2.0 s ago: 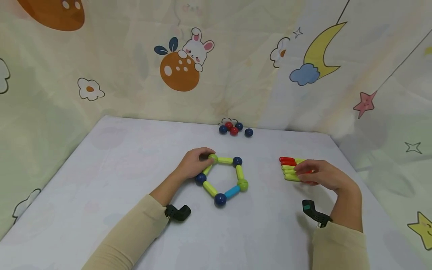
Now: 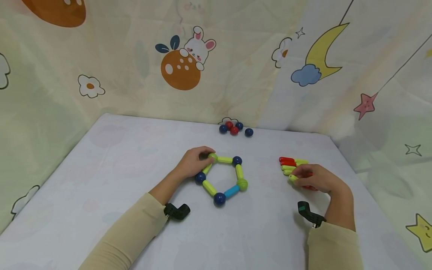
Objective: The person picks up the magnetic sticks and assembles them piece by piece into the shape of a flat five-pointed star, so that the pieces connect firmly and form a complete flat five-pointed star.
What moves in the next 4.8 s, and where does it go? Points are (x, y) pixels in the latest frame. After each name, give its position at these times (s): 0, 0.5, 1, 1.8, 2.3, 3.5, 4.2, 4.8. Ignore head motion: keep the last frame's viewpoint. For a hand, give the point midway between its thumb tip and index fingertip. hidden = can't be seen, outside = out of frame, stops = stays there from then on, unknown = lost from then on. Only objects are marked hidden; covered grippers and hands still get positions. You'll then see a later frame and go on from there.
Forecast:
lime green magnetic stick: (295, 178) (288, 167) (267, 162) (251, 163) stops
right hand: (295, 180) (288, 167) (266, 162) (250, 164) (248, 165) (257, 164) (283, 160) (310, 172)

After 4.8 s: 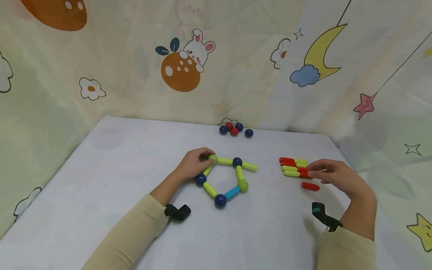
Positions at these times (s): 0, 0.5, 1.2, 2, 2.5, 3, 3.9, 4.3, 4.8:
red magnetic stick: (311, 186) (310, 187) (307, 184) (288, 176) (272, 175) (261, 178) (254, 179) (254, 178) (247, 174)
right hand: (310, 172) (315, 186) (311, 184) (292, 177) (275, 176) (263, 179) (260, 175) (261, 171) (261, 151)

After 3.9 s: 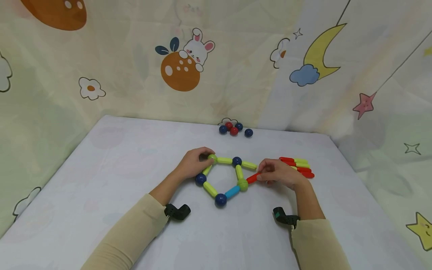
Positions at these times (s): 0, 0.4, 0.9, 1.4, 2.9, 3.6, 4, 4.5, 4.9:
pentagon of magnetic sticks and balls: (223, 178) (223, 178) (222, 178) (215, 175) stops
red magnetic stick: (254, 178) (254, 177) (246, 173) stops
dark blue magnetic ball: (248, 133) (248, 133) (248, 133) (248, 133) (249, 135) (255, 137) (255, 143) (259, 157) (258, 166)
right hand: (259, 175) (260, 171) (260, 150) (259, 142) (252, 135) (257, 136) (258, 142) (260, 157) (258, 164)

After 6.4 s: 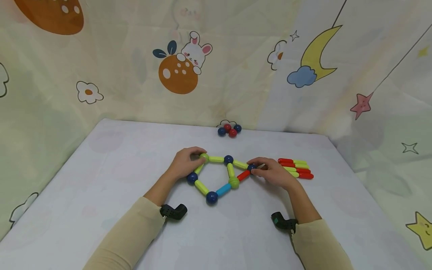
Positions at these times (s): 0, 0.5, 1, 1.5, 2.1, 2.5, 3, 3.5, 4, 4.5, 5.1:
pentagon of magnetic sticks and balls: (214, 176) (215, 177) (219, 179) (223, 182) stops
lime green magnetic stick: (241, 164) (240, 164) (237, 160) (229, 157) (227, 156) (221, 157) stops
red magnetic stick: (244, 175) (244, 175) (245, 169) (240, 163) (237, 161) (232, 159) stops
dark blue magnetic ball: (252, 168) (252, 167) (249, 159) (239, 153) (236, 152) (228, 150) stops
left hand: (207, 157) (207, 157) (207, 161) (205, 167) (215, 161) stops
right hand: (251, 169) (254, 166) (253, 165) (246, 171) (242, 172) (243, 169) (252, 188) (250, 190) (259, 179) (282, 167) (291, 176)

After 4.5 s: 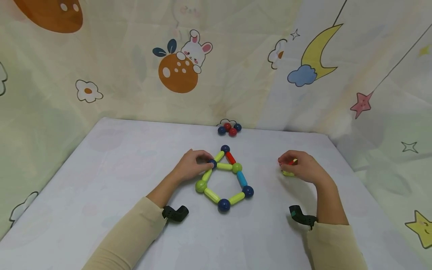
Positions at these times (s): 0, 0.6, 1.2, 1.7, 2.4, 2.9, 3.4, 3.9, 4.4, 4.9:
lime green magnetic stick: (289, 173) (290, 174) (288, 173) (287, 167) (261, 161) (249, 164) (247, 166) stops
right hand: (283, 166) (291, 175) (289, 176) (287, 169) (260, 162) (247, 166) (246, 168) (250, 169) (268, 162) (288, 160)

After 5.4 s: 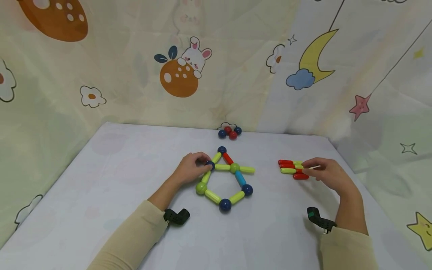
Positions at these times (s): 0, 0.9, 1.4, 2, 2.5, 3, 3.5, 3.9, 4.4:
red magnetic stick: (301, 176) (301, 177) (300, 179) (295, 171) (280, 171) (266, 179) (260, 183) (256, 183) (255, 181)
right hand: (305, 168) (308, 178) (307, 182) (300, 173) (286, 174) (273, 180) (265, 183) (261, 180) (259, 176)

